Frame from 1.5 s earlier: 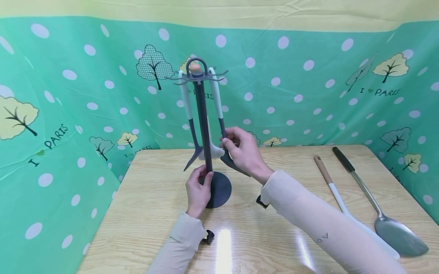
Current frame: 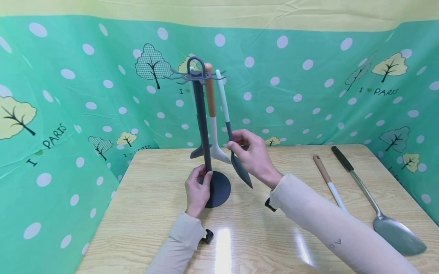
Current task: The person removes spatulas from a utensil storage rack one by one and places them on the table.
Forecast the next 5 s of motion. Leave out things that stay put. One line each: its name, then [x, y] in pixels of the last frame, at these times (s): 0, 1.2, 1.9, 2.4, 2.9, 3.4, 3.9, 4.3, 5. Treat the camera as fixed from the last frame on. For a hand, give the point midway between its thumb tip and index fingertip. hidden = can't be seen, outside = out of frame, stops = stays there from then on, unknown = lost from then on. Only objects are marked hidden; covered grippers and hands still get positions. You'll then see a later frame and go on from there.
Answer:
black spatula with mint handle: [229, 130] [231, 132] [232, 134] [233, 133] [235, 133] [238, 132] [247, 132] [255, 135] [267, 140]
right hand: [226, 140] [229, 142] [229, 143] [229, 143] [232, 142] [234, 142] [242, 143] [252, 145] [262, 147]

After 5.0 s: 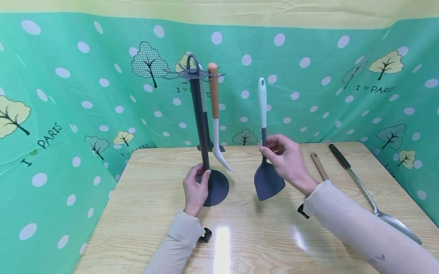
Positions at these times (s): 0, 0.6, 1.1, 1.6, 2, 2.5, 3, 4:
black spatula with mint handle: [264, 139] [277, 146] [289, 153] [298, 161] [303, 168] [305, 179] [307, 190] [310, 198]
right hand: [260, 146] [273, 151] [284, 158] [295, 164] [301, 170] [303, 179] [304, 189] [307, 196]

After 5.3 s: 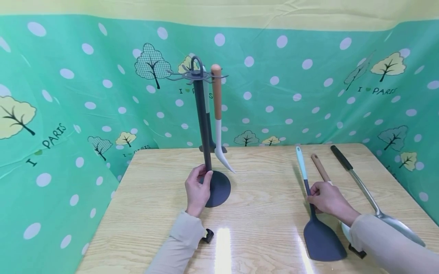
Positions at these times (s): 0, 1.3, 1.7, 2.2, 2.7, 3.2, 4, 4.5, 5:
right hand: [309, 200] [307, 202] [307, 202] [306, 202] [304, 199] [299, 188] [286, 181] [277, 178] [266, 175]

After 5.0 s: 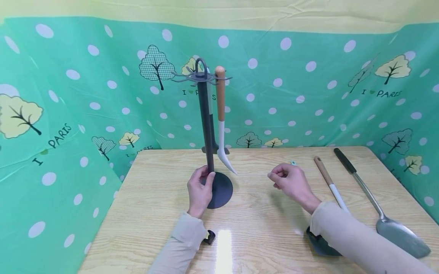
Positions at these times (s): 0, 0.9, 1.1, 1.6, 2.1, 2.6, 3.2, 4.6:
right hand: [269, 177] [252, 169] [249, 166] [240, 160] [228, 150] [220, 140] [217, 137] [220, 144]

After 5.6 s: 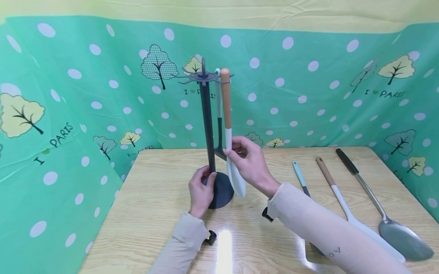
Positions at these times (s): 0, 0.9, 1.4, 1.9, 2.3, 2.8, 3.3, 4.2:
white spatula with wooden handle: [228, 134] [231, 138] [231, 141] [230, 143] [231, 142] [238, 141] [251, 141] [270, 150]
right hand: [222, 147] [226, 152] [226, 154] [225, 155] [226, 155] [232, 154] [245, 153] [265, 158]

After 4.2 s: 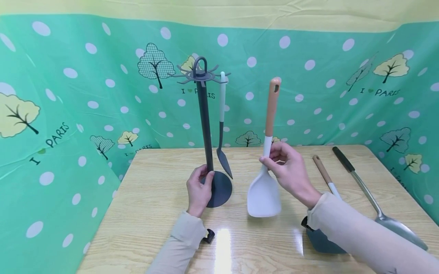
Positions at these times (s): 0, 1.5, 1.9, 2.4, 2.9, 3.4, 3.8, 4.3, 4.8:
white spatula with wooden handle: [267, 148] [278, 178] [279, 184] [278, 188] [280, 190] [280, 191] [280, 192] [281, 195] [281, 198]
right hand: [262, 156] [276, 177] [276, 181] [275, 186] [277, 188] [278, 189] [278, 190] [278, 191] [278, 195]

